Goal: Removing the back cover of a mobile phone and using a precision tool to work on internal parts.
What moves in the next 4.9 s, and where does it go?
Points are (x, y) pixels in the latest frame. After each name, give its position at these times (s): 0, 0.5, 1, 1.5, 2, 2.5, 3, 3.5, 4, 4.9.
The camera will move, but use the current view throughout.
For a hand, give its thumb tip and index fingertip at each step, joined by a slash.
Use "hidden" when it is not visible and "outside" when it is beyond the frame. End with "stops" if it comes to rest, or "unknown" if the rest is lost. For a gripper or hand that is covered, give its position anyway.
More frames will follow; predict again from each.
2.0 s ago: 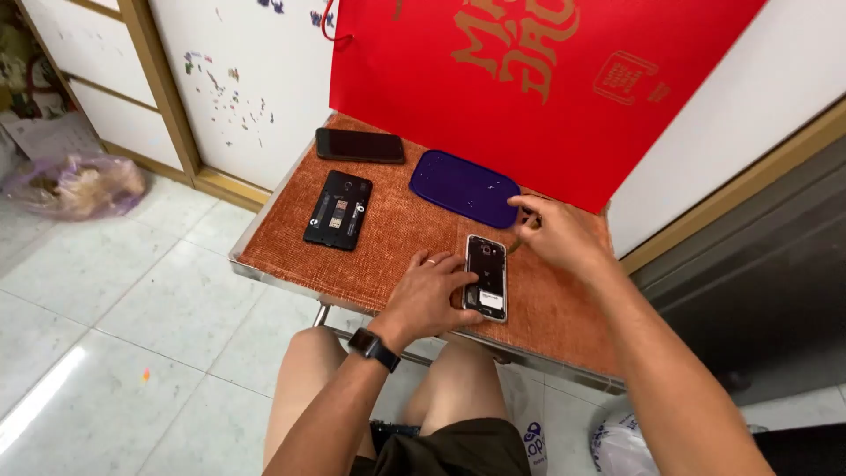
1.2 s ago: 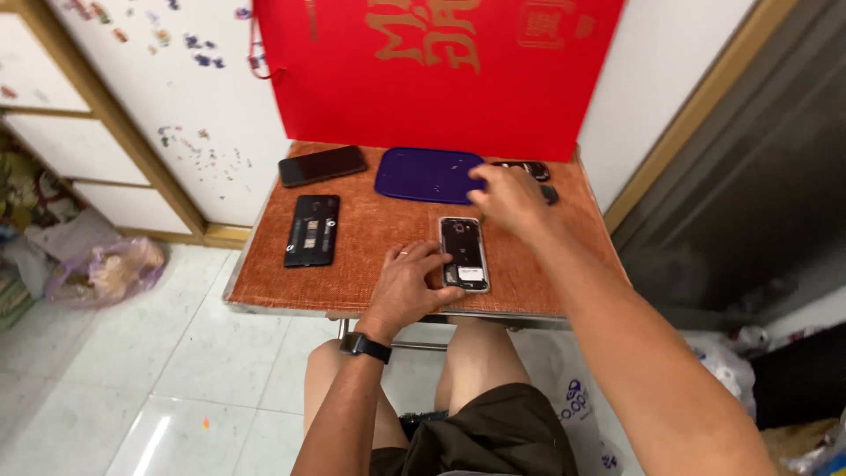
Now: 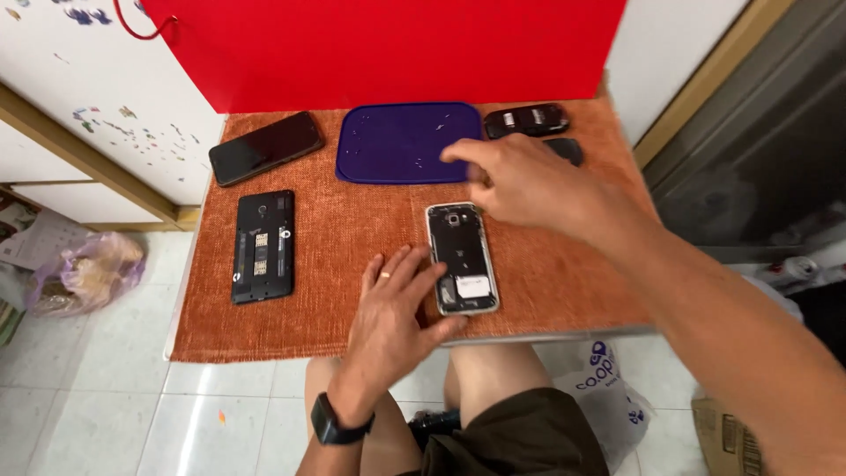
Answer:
small gold precision screwdriver: (476, 176) hidden hidden hidden hidden hidden (493, 183) hidden hidden hidden
right hand: (477, 188)/(443, 167) (477, 193)/(445, 187) (467, 187)/(444, 166) (473, 191)/(435, 172) (460, 188)/(438, 161) (476, 207)/(430, 180) (470, 190)/(454, 164) (481, 202)/(434, 176) (467, 199)/(447, 174) (469, 207)/(437, 180)

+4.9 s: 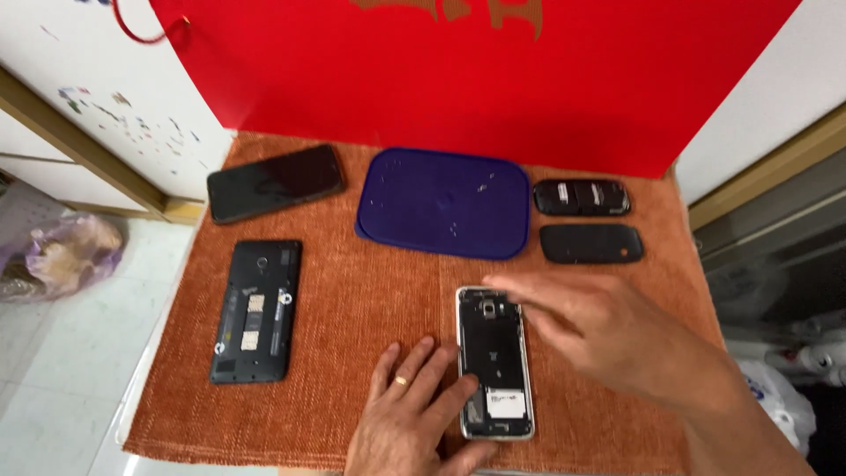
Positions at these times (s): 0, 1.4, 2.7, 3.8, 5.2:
small gold precision screwdriver: hidden (530, 304) (532, 308) (543, 299) (555, 299)
right hand: (521, 318)/(485, 276) (529, 314)/(478, 273) (524, 300)/(488, 259) (524, 303)/(490, 255) (514, 283)/(514, 251)

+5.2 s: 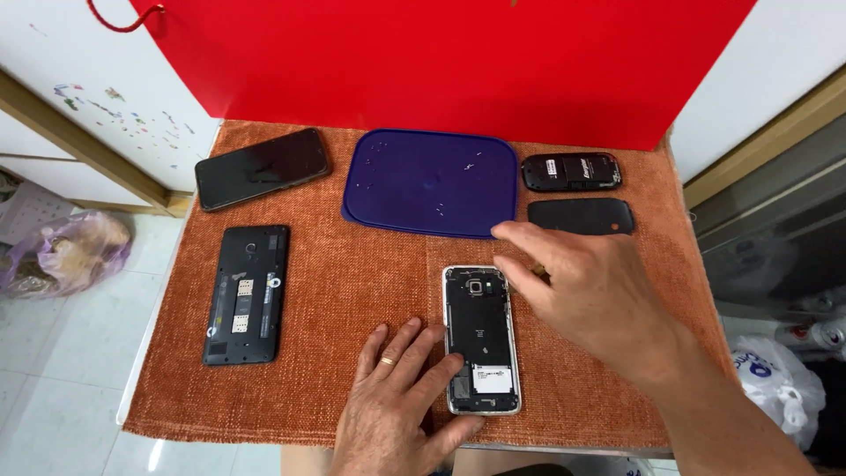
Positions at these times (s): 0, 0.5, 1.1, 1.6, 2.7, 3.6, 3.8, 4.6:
small gold precision screwdriver: (539, 272) (527, 277) (529, 277) (535, 280) (523, 259) (526, 270) (536, 272) (522, 279)
right hand: (499, 258)/(497, 226) (510, 282)/(468, 235) (504, 273)/(476, 230) (521, 290)/(476, 241) (508, 262)/(507, 259) (514, 290)/(496, 246) (510, 265)/(507, 235) (508, 275)/(482, 243)

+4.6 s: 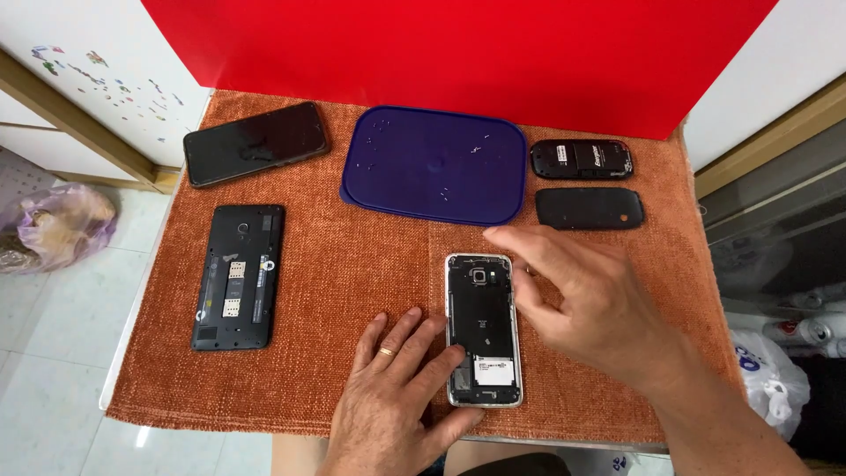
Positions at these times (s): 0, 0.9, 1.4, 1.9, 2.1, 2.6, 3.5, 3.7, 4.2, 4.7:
left hand: (481, 411)/(460, 350) (483, 409)/(461, 352) (483, 411)/(460, 351) (482, 411)/(459, 351) (479, 411)/(457, 352) (481, 410)/(459, 352) (407, 342)/(386, 296) (372, 334)/(379, 309) (394, 321)/(377, 313) (448, 375)/(432, 329)
right hand: (516, 266)/(492, 232) (513, 271)/(494, 238) (523, 277)/(494, 236) (518, 265)/(509, 220) (524, 268)/(506, 221) (519, 259)/(499, 229) (523, 270)/(502, 230) (516, 262)/(511, 228) (531, 267)/(503, 230) (518, 264)/(502, 237)

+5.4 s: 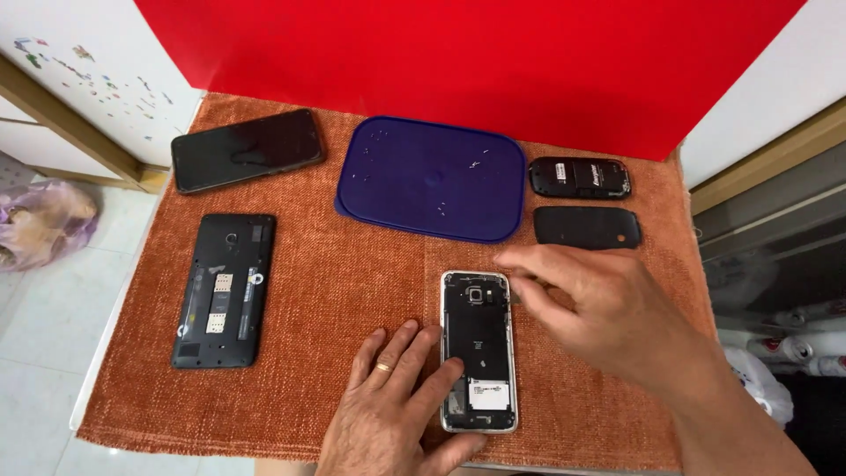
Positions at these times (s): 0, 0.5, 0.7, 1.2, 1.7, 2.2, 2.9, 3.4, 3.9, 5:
right hand: (515, 281)/(498, 259) (527, 284)/(486, 260) (531, 276)/(494, 255) (512, 283)/(489, 259) (505, 281)/(505, 246) (519, 282)/(487, 257) (504, 292)/(491, 252) (521, 290)/(491, 253) (529, 296)/(496, 250) (524, 288)/(501, 243)

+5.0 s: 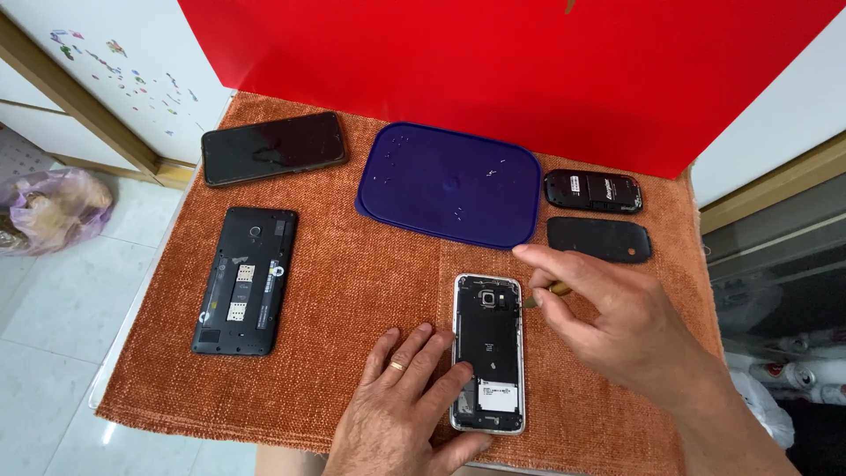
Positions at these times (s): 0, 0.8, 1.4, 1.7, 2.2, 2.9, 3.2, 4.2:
small gold precision screwdriver: (553, 291) (543, 212) (541, 198) (551, 229) (512, 262) (506, 266) (504, 271) (477, 255)
left hand: (490, 438)/(469, 368) (435, 321)/(422, 326) (475, 216)/(469, 214) (461, 219)/(458, 218) (456, 334)/(430, 296) (470, 353)/(450, 307) (471, 355)/(452, 305) (468, 355)/(463, 309)
right hand: (540, 294)/(521, 249) (543, 209)/(560, 162) (536, 193)/(554, 141) (532, 217)/(558, 171) (481, 238)/(489, 217) (476, 244)/(484, 221) (469, 251)/(476, 224) (456, 247)/(433, 207)

